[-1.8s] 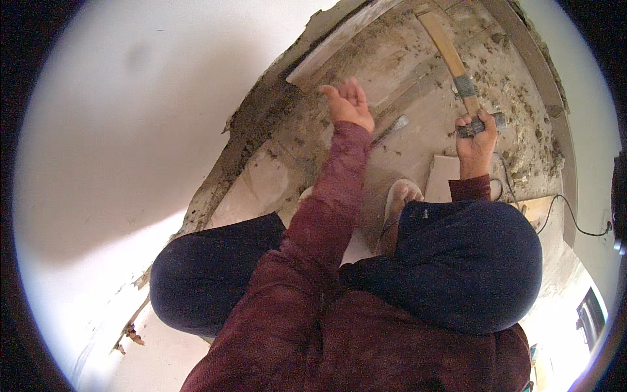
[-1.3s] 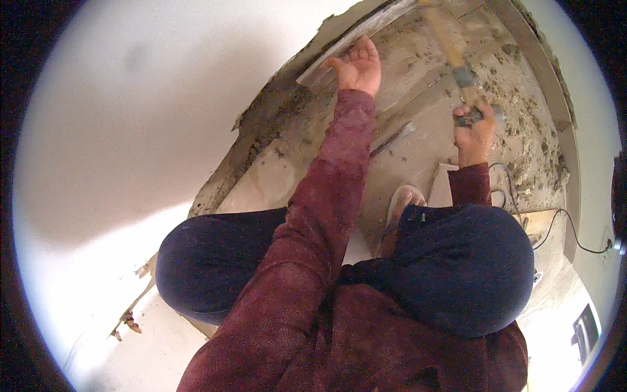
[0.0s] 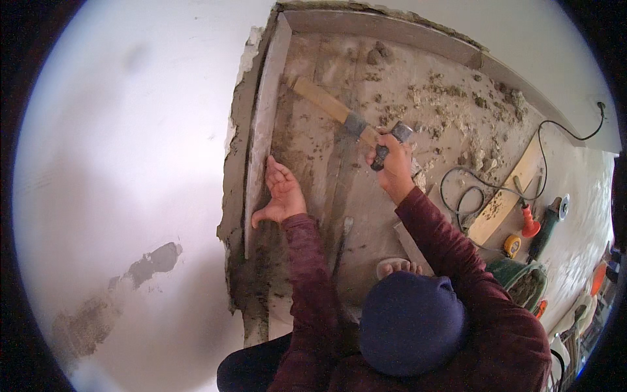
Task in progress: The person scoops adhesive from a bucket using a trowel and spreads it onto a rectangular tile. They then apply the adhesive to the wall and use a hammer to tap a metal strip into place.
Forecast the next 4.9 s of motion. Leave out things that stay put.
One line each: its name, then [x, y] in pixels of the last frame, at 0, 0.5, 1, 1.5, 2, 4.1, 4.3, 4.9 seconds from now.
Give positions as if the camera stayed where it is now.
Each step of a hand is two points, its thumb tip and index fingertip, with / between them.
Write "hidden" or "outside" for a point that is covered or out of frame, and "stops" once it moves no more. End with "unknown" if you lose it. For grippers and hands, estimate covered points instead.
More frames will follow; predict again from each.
wooden-handled hammer: [353, 122] [344, 123] [348, 126] [417, 138] [398, 158] stops
long yellowish wooden board: [509, 191] [509, 191] [509, 191] [509, 191] [497, 214] outside outside outside
left hand: [248, 228]/[266, 165] [246, 227]/[265, 164] [244, 224]/[263, 163] [262, 187]/[294, 159] [405, 242]/[403, 235] outside outside outside
right hand: [380, 138]/[378, 134] [378, 137]/[375, 132] [379, 140]/[374, 136] [411, 184]/[405, 171] [485, 199]/[496, 193] unknown

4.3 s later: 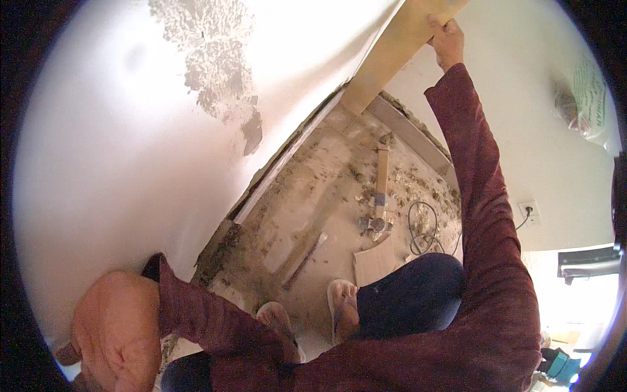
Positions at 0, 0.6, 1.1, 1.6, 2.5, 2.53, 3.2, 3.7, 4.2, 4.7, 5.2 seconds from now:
wooden-handled hammer: [381, 194] [381, 194] [381, 194] [381, 194] [381, 194] [381, 194] [381, 194] [381, 193] [310, 246] [280, 245] [274, 242]
long yellowish wooden board: [400, 44] [395, 47] [420, 152] [191, 222] [244, 247] [259, 241] [421, 236] [399, 246] stops
right hand: [431, 17]/[430, 15] [408, 36]/[415, 30] [364, 119]/[366, 108] [302, 140]/[306, 133] [310, 136]/[320, 131] [317, 133]/[326, 128] [427, 223]/[431, 222] [376, 214]/[392, 199] [310, 270]/[327, 237] [279, 265]/[297, 235] [274, 265]/[294, 235]

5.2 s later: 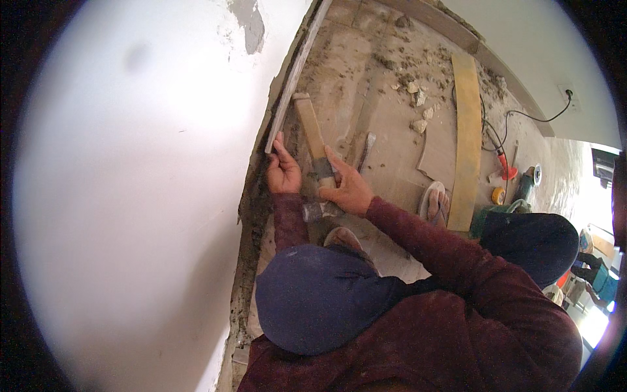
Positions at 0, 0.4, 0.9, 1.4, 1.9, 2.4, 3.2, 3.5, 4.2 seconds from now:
wooden-handled hammer: [319, 160] [332, 155] [322, 159] [391, 107] [377, 113] [365, 119] [385, 129] [393, 142] [384, 141]
long yellowish wooden board: [468, 137] [468, 137] [468, 137] [468, 137] [468, 137] [468, 137] [468, 137] [468, 137] [513, 77]
right hand: [326, 189]/[336, 147] [330, 189]/[335, 148] [329, 188]/[336, 150] [438, 115]/[417, 112] [414, 129]/[411, 128] [404, 130]/[400, 130] [419, 136]/[415, 139] [428, 142]/[434, 151] [504, 83]/[500, 78]

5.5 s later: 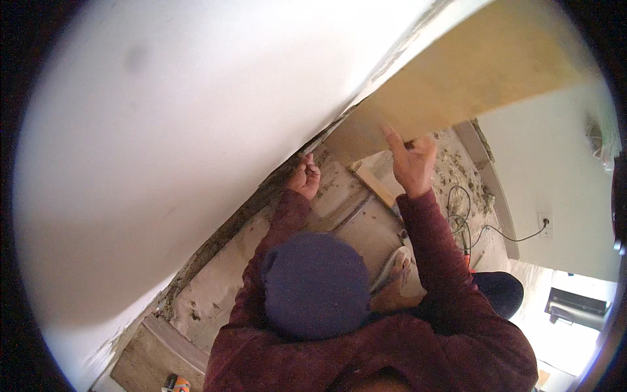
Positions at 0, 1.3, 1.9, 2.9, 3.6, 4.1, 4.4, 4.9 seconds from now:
long yellowish wooden board: [446, 88] [432, 60] [477, 126] [509, 223] [431, 74] [458, 83] [456, 69] [429, 84]
left hand: [299, 155]/[303, 153] [318, 161]/[308, 158] [408, 127]/[410, 117] [575, 136]/[552, 106] [325, 223]/[324, 224] [333, 209]/[332, 213] [337, 222]/[335, 225] [332, 223]/[329, 226]
right hand: [387, 130]/[391, 135] [367, 148]/[368, 147] [490, 180]/[511, 153] [501, 158]/[502, 156] [360, 144]/[364, 141] [396, 130]/[398, 130] [441, 79]/[441, 92] [404, 104]/[406, 102]

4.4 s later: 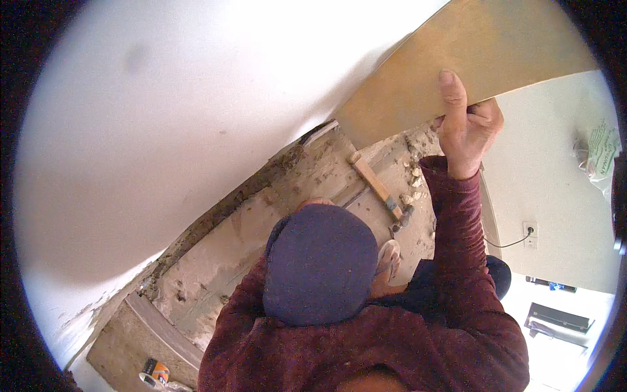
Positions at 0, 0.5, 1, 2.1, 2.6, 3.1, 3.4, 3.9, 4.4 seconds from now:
wooden-handled hammer: [383, 193] [383, 193] [383, 193] [366, 208] [357, 195] [388, 189] [370, 175] [366, 175] [361, 180]
long yellowish wooden board: [460, 69] [437, 80] [468, 107] [438, 202] stops
left hand: [332, 209]/[329, 213] [327, 210]/[324, 214] [313, 173]/[317, 179] [310, 142]/[325, 135] [321, 131]/[332, 124] stops
right hand: [447, 77]/[446, 88] [413, 96]/[414, 96] [464, 115]/[467, 120] [392, 218]/[406, 222] [399, 209]/[398, 209] [421, 203]/[420, 206] [406, 188]/[406, 190] [402, 188]/[402, 190] [398, 192]/[398, 195]

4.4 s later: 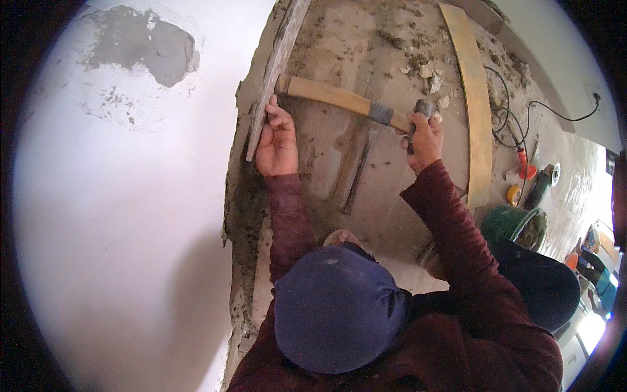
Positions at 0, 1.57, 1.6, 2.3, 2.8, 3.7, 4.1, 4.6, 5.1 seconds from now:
wooden-handled hammer: [366, 108] [363, 105] [363, 106] [369, 105] [363, 106] [374, 107] [377, 126] [407, 164] [407, 164]
long yellowish wooden board: [476, 100] [476, 100] [476, 100] [476, 100] [476, 100] [476, 100] [476, 100] [473, 92] [513, 75]
left hand: [262, 122]/[273, 99] [264, 122]/[272, 99] [264, 122]/[272, 99] [262, 123]/[269, 100] [262, 121]/[271, 99] [263, 123]/[268, 101] [269, 127]/[273, 107] [321, 171]/[326, 158] [272, 182]/[269, 170]
right hand: [415, 116]/[418, 117] [410, 114]/[413, 114] [411, 114]/[413, 114] [415, 116]/[418, 117] [412, 111]/[413, 113] [420, 113]/[420, 116] [421, 132]/[421, 133] [461, 147]/[477, 138] [505, 99]/[508, 91]

